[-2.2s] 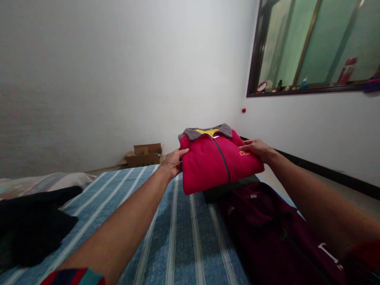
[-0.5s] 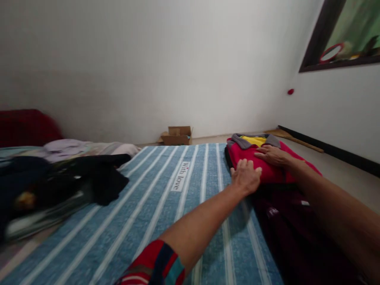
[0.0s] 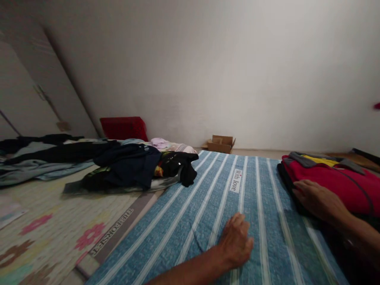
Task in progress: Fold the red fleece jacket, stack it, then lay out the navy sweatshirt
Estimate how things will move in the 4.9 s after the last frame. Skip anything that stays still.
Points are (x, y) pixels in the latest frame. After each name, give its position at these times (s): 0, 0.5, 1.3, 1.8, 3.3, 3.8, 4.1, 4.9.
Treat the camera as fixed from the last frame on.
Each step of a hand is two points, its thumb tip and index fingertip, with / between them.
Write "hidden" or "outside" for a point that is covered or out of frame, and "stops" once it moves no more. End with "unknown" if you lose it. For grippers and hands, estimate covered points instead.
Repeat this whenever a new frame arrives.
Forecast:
navy sweatshirt: (131, 164) (131, 164) (131, 164) (131, 164) (205, 224) (206, 223) (207, 225) (215, 218)
left hand: (252, 243)/(250, 229) (208, 260)/(210, 244) (207, 261)/(210, 245) (176, 205)/(176, 198) (206, 247)/(214, 230) (154, 207)/(154, 194) (166, 236)/(161, 243) (166, 165)/(165, 165)
right hand: (295, 191)/(292, 188) (220, 256)/(219, 242) stops

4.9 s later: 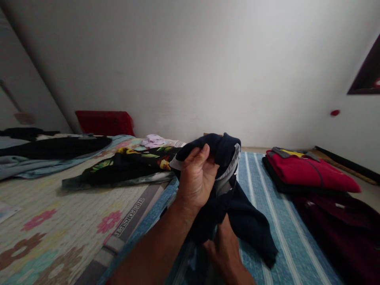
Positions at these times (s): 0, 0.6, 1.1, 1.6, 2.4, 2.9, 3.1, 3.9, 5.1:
navy sweatshirt: (221, 196) (215, 200) (211, 214) (208, 212) (231, 192) (230, 200) (229, 204) (223, 201) (227, 206)
left hand: (211, 145)/(211, 144) (168, 124)/(174, 120) (196, 145)/(195, 147) (207, 145)/(207, 147) (220, 149)/(220, 142) (205, 185)/(201, 178) (204, 194)/(198, 186) (195, 197)/(193, 195) (193, 204)/(190, 208)

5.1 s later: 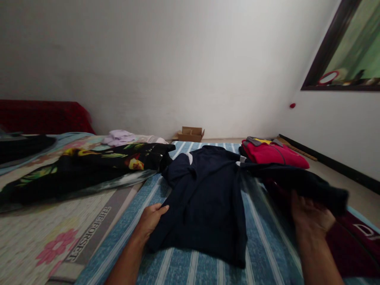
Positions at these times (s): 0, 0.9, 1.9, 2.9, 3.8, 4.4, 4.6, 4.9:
navy sweatshirt: (207, 202) (216, 205) (217, 205) (213, 204) stops
left hand: (171, 207)/(168, 211) (178, 214)/(175, 217) (181, 187)/(177, 183) (149, 154)/(142, 146) (165, 216)/(164, 207) (158, 210)/(158, 210) (153, 216)/(153, 218) (153, 216)/(149, 222)

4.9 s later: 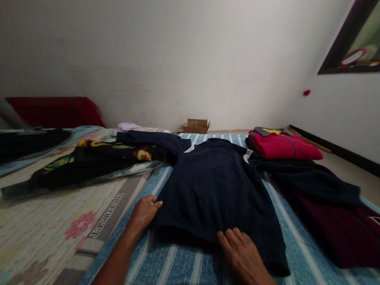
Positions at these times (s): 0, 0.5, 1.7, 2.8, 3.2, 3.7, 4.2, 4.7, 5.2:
navy sweatshirt: (215, 190) (215, 190) (213, 188) (218, 191) (217, 192) (217, 191) (218, 183) (215, 176) (214, 173)
left hand: (161, 202)/(157, 206) (200, 217)/(202, 206) (211, 220)/(213, 208) (214, 223)/(214, 209) (212, 223)/(214, 210) (210, 225)/(211, 212) (201, 163)/(202, 164) (196, 147)/(195, 145) (194, 144)/(194, 142)
right hand: (234, 249)/(218, 237) (223, 246)/(214, 236) (264, 192)/(266, 192) (232, 260)/(222, 252) (235, 250)/(227, 253) (231, 244)/(229, 253) (230, 226)/(225, 228) (224, 182)/(222, 174) (225, 181)/(222, 174)

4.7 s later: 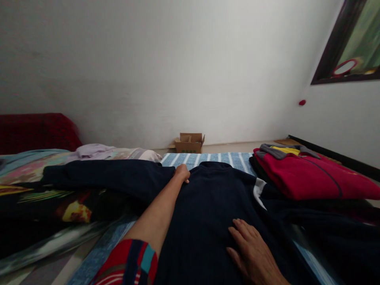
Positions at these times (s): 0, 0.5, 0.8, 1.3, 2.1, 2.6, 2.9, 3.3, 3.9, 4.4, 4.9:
navy sweatshirt: (217, 230) (214, 227) (213, 226) (213, 226) (218, 238) (220, 243) (220, 243) (220, 243) (220, 243) (220, 243) (221, 251)
left hand: (187, 176)/(186, 172) (185, 170)/(185, 168) (192, 172)/(191, 169) (212, 180)/(205, 175) unknown

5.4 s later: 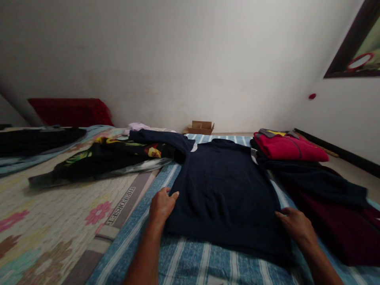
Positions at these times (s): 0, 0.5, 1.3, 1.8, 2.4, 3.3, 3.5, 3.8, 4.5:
navy sweatshirt: (224, 188) (222, 187) (222, 184) (224, 184) (226, 180) (226, 179) (225, 179) (224, 181) (220, 181)
left hand: (176, 192)/(171, 192) (171, 193)/(168, 198) (176, 200)/(170, 207) (177, 199)/(172, 205) (180, 198)/(180, 197) (180, 197)/(179, 198) (180, 198)/(179, 198) (176, 199)/(174, 200) (182, 210)/(176, 206)
right hand: (279, 211)/(280, 213) (283, 212)/(282, 214) (281, 222)/(282, 211) (283, 223)/(284, 212) (252, 238)/(247, 237) (252, 212)/(250, 216) (252, 216)/(250, 220) (252, 247)/(247, 246) (283, 236)/(287, 225)

